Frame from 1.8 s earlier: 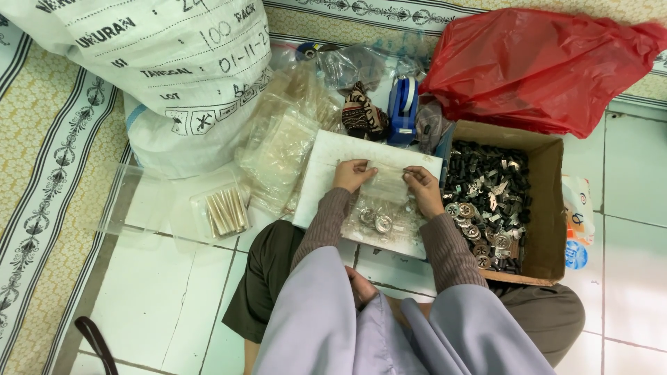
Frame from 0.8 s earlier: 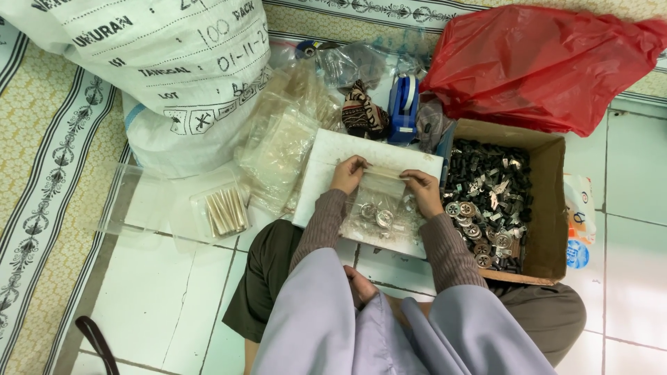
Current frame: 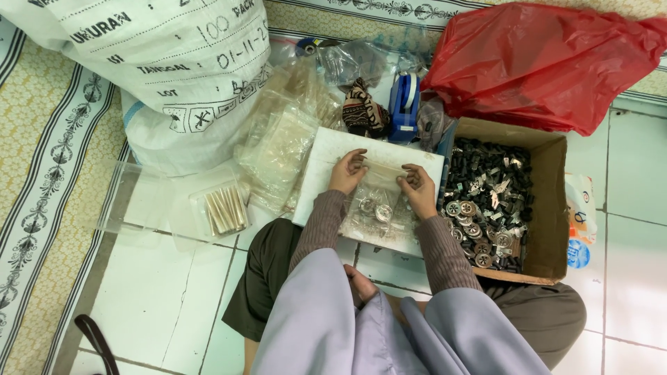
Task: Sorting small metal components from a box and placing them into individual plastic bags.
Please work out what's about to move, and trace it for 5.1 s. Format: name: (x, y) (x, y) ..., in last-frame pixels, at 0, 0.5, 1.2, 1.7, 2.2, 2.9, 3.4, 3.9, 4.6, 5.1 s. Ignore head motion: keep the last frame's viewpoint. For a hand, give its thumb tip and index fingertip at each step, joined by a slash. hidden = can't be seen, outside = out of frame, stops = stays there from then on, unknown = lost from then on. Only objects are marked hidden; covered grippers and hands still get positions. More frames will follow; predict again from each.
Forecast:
small clear plastic bag of metal parts: (379, 197) (381, 194) (380, 193) (379, 192) (379, 189) (378, 186) (379, 182) (380, 187) (400, 225) (399, 226)
left hand: (366, 169)/(366, 152) (361, 168)/(367, 166) (368, 175)/(370, 157) (364, 169)/(369, 166) (366, 175)/(370, 170) (363, 169)/(369, 164) (369, 174)/(368, 168) (370, 180)/(371, 173) (389, 218)/(391, 217) (397, 229)/(397, 220)
right hand: (399, 178)/(402, 167) (404, 175)/(401, 173) (397, 179)/(402, 168) (402, 179)/(397, 178) (396, 180)/(395, 176) (397, 182)/(395, 177) (394, 186)/(394, 178) (397, 184)/(393, 180) (425, 216)/(419, 210) (425, 219)/(419, 215)

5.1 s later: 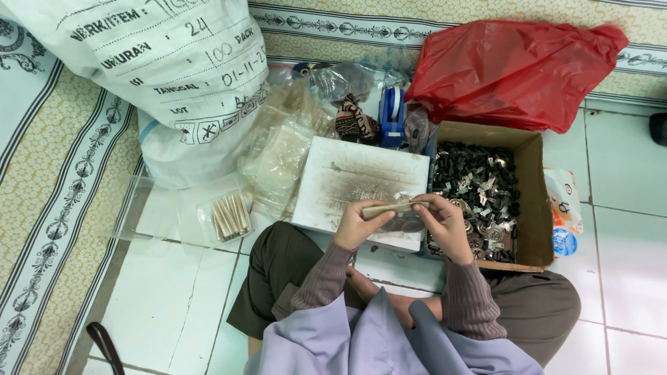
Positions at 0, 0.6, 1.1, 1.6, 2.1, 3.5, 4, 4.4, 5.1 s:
small clear plastic bag of metal parts: (394, 214) (359, 204) (345, 197) (344, 196) (341, 194) (342, 196) (350, 212) (361, 216) (369, 220)
left hand: (392, 216)/(392, 209) (359, 204)/(358, 200) (342, 197)/(343, 193) (343, 197)/(342, 192) (339, 196)/(338, 193) (339, 198)/(337, 194) (349, 216)/(346, 214) (356, 225)/(359, 218) (358, 232)/(362, 220)
right hand: (417, 206)/(411, 202) (371, 182)/(372, 159) (393, 134)/(402, 134) (400, 130)/(403, 133) (401, 139)/(403, 142) (410, 147)/(409, 145) (359, 213)/(356, 213) (367, 224)/(365, 221) (372, 226)/(393, 215)

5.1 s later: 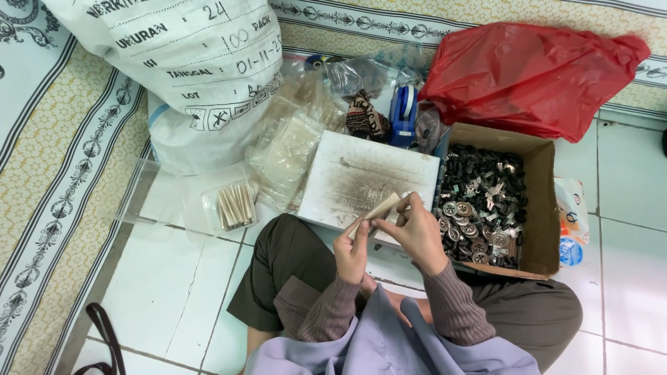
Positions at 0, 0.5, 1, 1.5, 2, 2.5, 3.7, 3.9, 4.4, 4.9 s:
small clear plastic bag of metal parts: (375, 215) (383, 224) (338, 226) (238, 225) (198, 198) (219, 208) hidden hidden hidden hidden
left hand: (363, 226)/(368, 214) (386, 230)/(381, 219) (343, 232)/(336, 217) (239, 230)/(248, 239) (200, 203)/(197, 200) (212, 201)/(213, 199) (224, 203)/(222, 204) (222, 202)/(221, 204) (225, 203)/(220, 204) (240, 202)/(233, 205)
right hand: (378, 221)/(400, 210) (383, 223)/(392, 218) (348, 226)/(347, 223) (244, 222)/(238, 202) (221, 212)/(221, 209) (226, 209)/(233, 203) (232, 204)/(237, 201) (230, 206)/(233, 204) (242, 196)/(243, 192) (241, 195)/(249, 192)

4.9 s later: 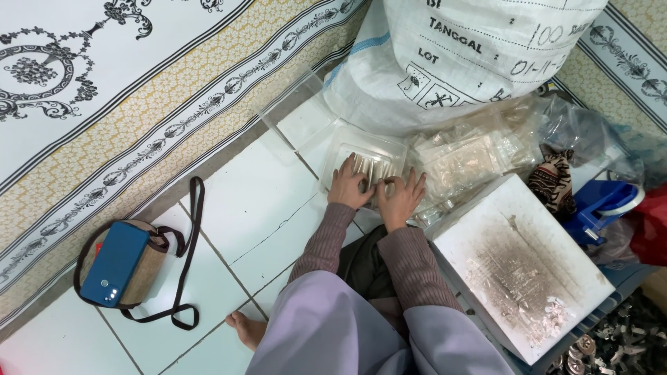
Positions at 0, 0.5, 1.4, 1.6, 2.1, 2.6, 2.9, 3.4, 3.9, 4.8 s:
brown patterned cloth: (552, 178) (552, 178) (552, 178) (552, 178) (552, 178) (552, 178) (552, 178) (552, 178) (550, 194) (531, 275)
left hand: (375, 186)/(364, 182) (369, 182)/(360, 167) (376, 177)/(353, 153) (370, 172)/(350, 158) (361, 171)/(353, 155) (388, 175)/(382, 156) (493, 201)/(495, 179) (522, 212)/(518, 195) (524, 223)/(521, 200) (526, 300)/(518, 296)
right hand: (380, 180)/(387, 182) (380, 181)/(391, 177) (378, 180)/(391, 173) (376, 177)/(396, 163) (376, 176)/(395, 159) (412, 187)/(421, 171) (510, 197)/(519, 190) (521, 194)/(514, 209) (550, 220)/(554, 212) (554, 323)/(528, 328)

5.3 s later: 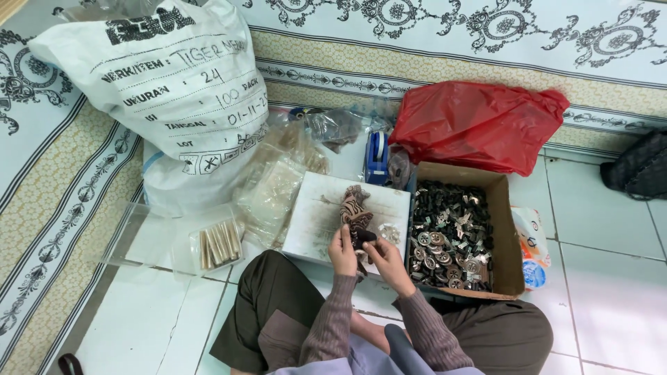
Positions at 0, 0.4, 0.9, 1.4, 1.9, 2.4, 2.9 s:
brown patterned cloth: (357, 222) (358, 217) (367, 207) (377, 185) (367, 192) (371, 204) (374, 212)
left hand: (346, 227)/(352, 227) (371, 234)/(363, 214) (359, 194)/(362, 188) (370, 160)/(374, 168) (365, 173)/(369, 169) (365, 187)/(367, 186) (357, 188)/(356, 209)
right hand: (365, 245)/(364, 252) (367, 226)/(368, 236) (378, 198)/(373, 194) (388, 158)/(386, 166) (384, 170)/(387, 180) (384, 193)/(379, 196) (378, 203)/(387, 213)

